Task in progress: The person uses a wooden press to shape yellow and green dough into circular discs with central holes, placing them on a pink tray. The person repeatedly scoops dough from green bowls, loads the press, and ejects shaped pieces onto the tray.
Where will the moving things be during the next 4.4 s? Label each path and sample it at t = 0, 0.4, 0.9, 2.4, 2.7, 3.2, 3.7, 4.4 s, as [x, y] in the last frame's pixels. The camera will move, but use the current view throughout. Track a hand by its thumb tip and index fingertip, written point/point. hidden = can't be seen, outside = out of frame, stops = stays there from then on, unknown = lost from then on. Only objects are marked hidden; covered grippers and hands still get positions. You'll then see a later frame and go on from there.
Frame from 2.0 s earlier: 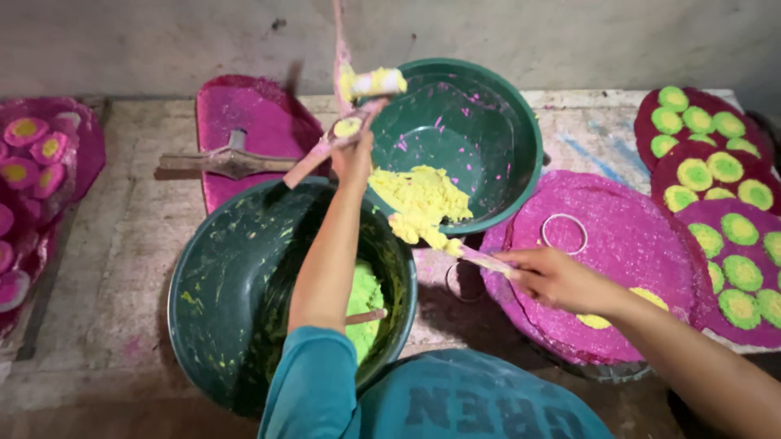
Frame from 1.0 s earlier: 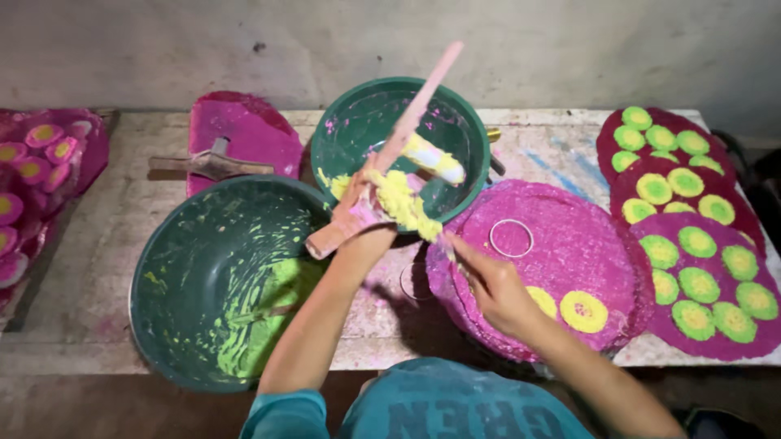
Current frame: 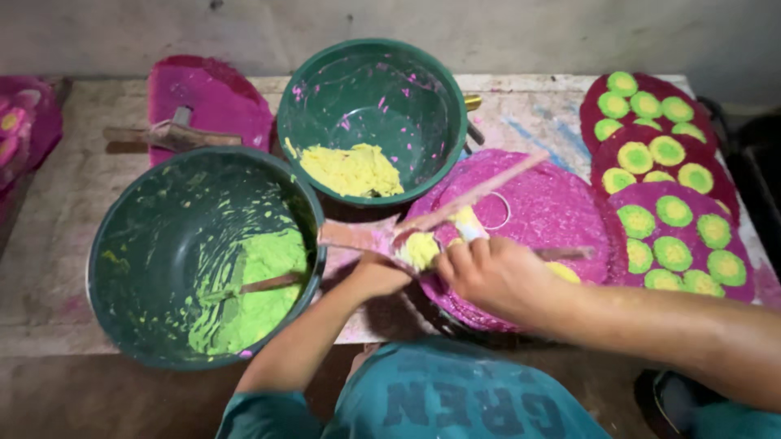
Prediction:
wooden dough press with brass barrel: [409, 244] [391, 238] [379, 234] [310, 188] [436, 250] [483, 299] [615, 325] [666, 313]
wooden spatula with yellow dough: [531, 254] [518, 235] [510, 236] [373, 210] stops
round pink mesh tray: [519, 238] [519, 238] [519, 238] [519, 238] [519, 238] [519, 238] [503, 251] [511, 270]
left hand: [431, 261]/[428, 230] [408, 248]/[405, 212] [401, 239]/[403, 215] [340, 206]/[345, 190] [433, 285]/[439, 252] [493, 328]/[500, 306] [448, 229]/[434, 199] [438, 272]/[437, 254]
right hand: [477, 263]/[462, 242] [482, 262]/[466, 240] [468, 253]/[457, 232] [398, 158]/[394, 124] [512, 178]/[450, 179] [508, 337]/[526, 280] [565, 371]/[574, 338] [613, 339]/[625, 327]

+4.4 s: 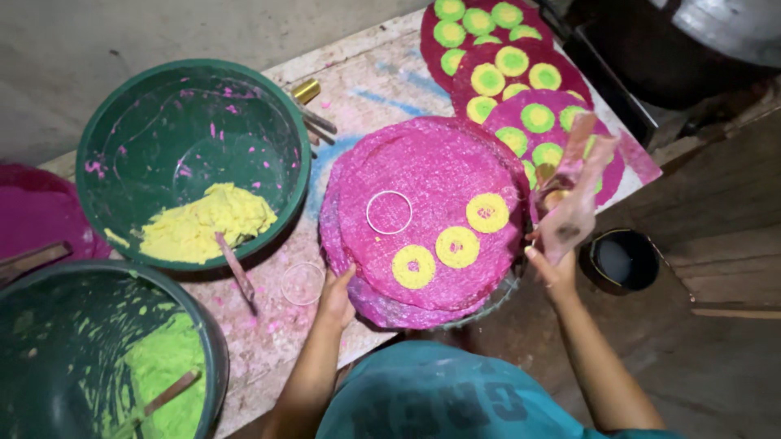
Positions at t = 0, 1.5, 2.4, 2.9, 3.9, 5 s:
wooden dough press with brass barrel: [564, 205] [420, 260] [392, 224] [385, 235] [465, 191] [554, 222]
white plastic ring: [389, 212] [389, 212] [389, 212] [389, 212] [381, 249] [375, 238]
left hand: [354, 265]/[348, 245] [298, 215]/[343, 169] [299, 190]/[309, 190] [289, 201]/[304, 200] [391, 278]/[359, 217] [373, 269]/[363, 245]
right hand: [530, 250]/[537, 232] [479, 251]/[461, 295] [429, 231]/[451, 254] [420, 236]/[446, 266] [495, 230]/[464, 233] [573, 272]/[530, 260]

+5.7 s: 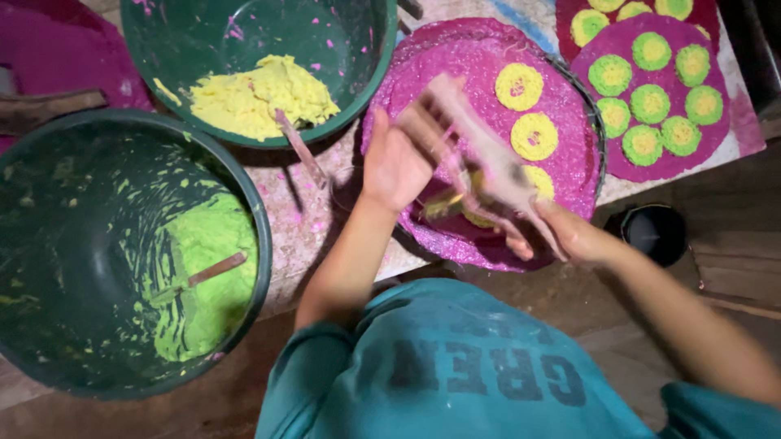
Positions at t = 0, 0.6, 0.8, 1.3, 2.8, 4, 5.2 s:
wooden dough press with brass barrel: [482, 177] [443, 170] [453, 160] [435, 164] [622, 183] [405, 354] [91, 31]
wooden spatula with yellow dough: [300, 146] [300, 146] [300, 146] [300, 146] [300, 146] [300, 146] [310, 72]
white plastic ring: [428, 175] [424, 189] [424, 189] [424, 189] [446, 166] [467, 155] [467, 155]
left hand: [388, 120]/[429, 95] [328, 113]/[358, 127] [341, 106]/[367, 121] [325, 108]/[354, 123] [448, 202]/[426, 122] [349, 339]/[349, 325] [131, 48]/[129, 39]
right hand: [542, 198]/[508, 226] [480, 175]/[504, 213] [485, 165]/[504, 190] [469, 166]/[489, 200] [630, 228]/[586, 203] [491, 423]/[503, 373] [323, 77]/[294, 72]

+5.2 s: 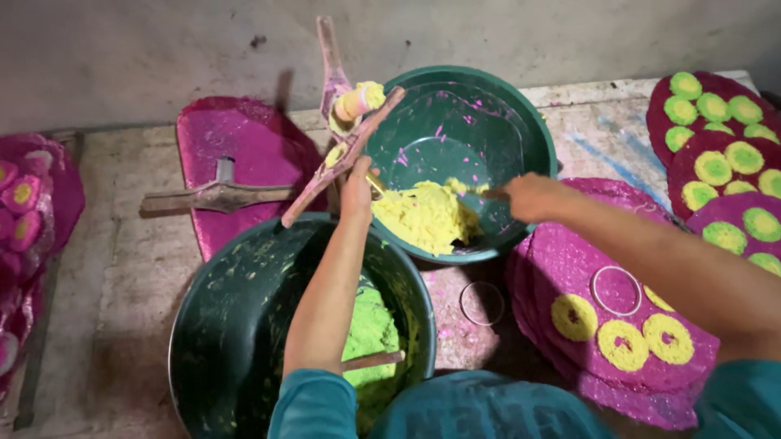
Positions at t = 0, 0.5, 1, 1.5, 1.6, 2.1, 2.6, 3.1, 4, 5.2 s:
wooden dough press with brass barrel: [343, 144] [351, 143] [365, 169] [487, 292] [475, 282] [491, 293] [506, 311] [506, 294] [425, 209] [677, 397]
wooden spatula with yellow dough: [491, 193] [461, 202] [543, 206] [638, 314] [693, 318] [740, 330] [718, 336] [722, 331] [514, 259] [509, 219]
left hand: [367, 158]/[362, 151] [376, 158]/[372, 153] [393, 168]/[375, 133] [506, 304]/[505, 268] [498, 304]/[492, 271] [523, 307]/[510, 269] [540, 317]/[524, 271] [532, 297]/[513, 253] [440, 211]/[395, 171] [689, 403]/[692, 384]
right hand: [517, 201]/[486, 192] [469, 213]/[452, 199] [573, 221]/[549, 215] [596, 330]/[575, 310] [657, 354]/[612, 319] [703, 361]/[649, 320] [690, 371]/[642, 334] [703, 358]/[667, 326] [536, 281]/[519, 254] [755, 435]/[757, 395]

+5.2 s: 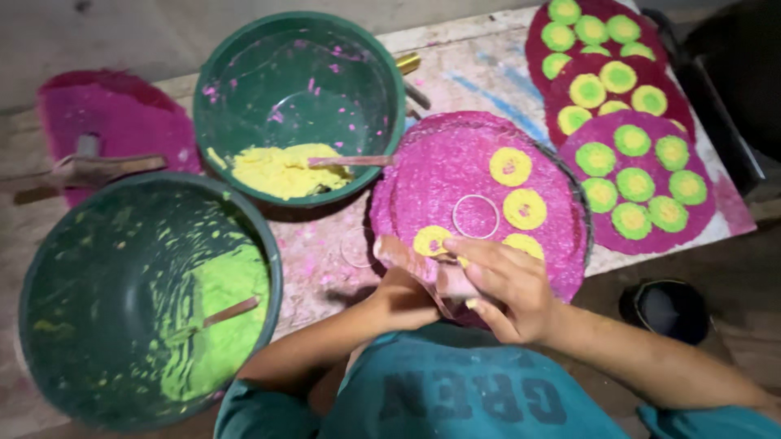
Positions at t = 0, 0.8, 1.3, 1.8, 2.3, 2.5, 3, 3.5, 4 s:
wooden dough press with brass barrel: [439, 283] [596, 205] [524, 243] [490, 191] [503, 184] [489, 183] [508, 181] [567, 172] [644, 228]
white plastic ring: [475, 217] [472, 211] [473, 210] [475, 210] [475, 210] [475, 210] [475, 210] [478, 215] [437, 179]
left hand: [471, 292]/[479, 276] [483, 242]/[484, 226] [417, 161]/[481, 139] [405, 138]/[417, 140] [423, 132]/[438, 133] [414, 123]/[426, 127] [428, 132]/[442, 132] [490, 238]/[465, 183] [439, 191]/[409, 147]
right hand: [470, 298]/[464, 261] [612, 289]/[588, 256] [581, 253]/[544, 289] [529, 206]/[538, 254] [536, 200]/[550, 234] [520, 201]/[525, 230] [540, 199]/[552, 230] [603, 219]/[556, 217] [664, 280]/[609, 253]

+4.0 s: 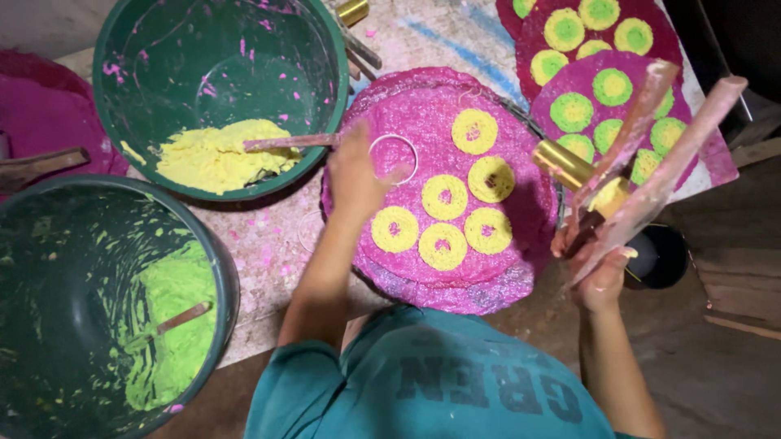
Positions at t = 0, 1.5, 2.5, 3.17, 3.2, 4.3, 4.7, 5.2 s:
wooden dough press with brass barrel: [614, 198] [451, 217] [418, 178] [442, 170] [443, 169] [529, 173] [520, 199] [442, 231]
white plastic ring: [392, 160] hidden [413, 211] [413, 211] [413, 211] [413, 198] [386, 165] [377, 184]
left hand: [399, 170]/[359, 124] [350, 144]/[400, 122] [308, 119]/[337, 138] [346, 118]/[376, 118] [351, 123]/[385, 124] [417, 226]/[395, 155] [419, 194]/[406, 143] [426, 144]/[460, 103]
right hand: [633, 254]/[578, 225] [505, 220]/[488, 256] [449, 188]/[458, 199] [474, 181]/[477, 185] [475, 182]/[479, 187] [562, 207]/[523, 223] [541, 222]/[507, 269] [464, 273]/[471, 309]

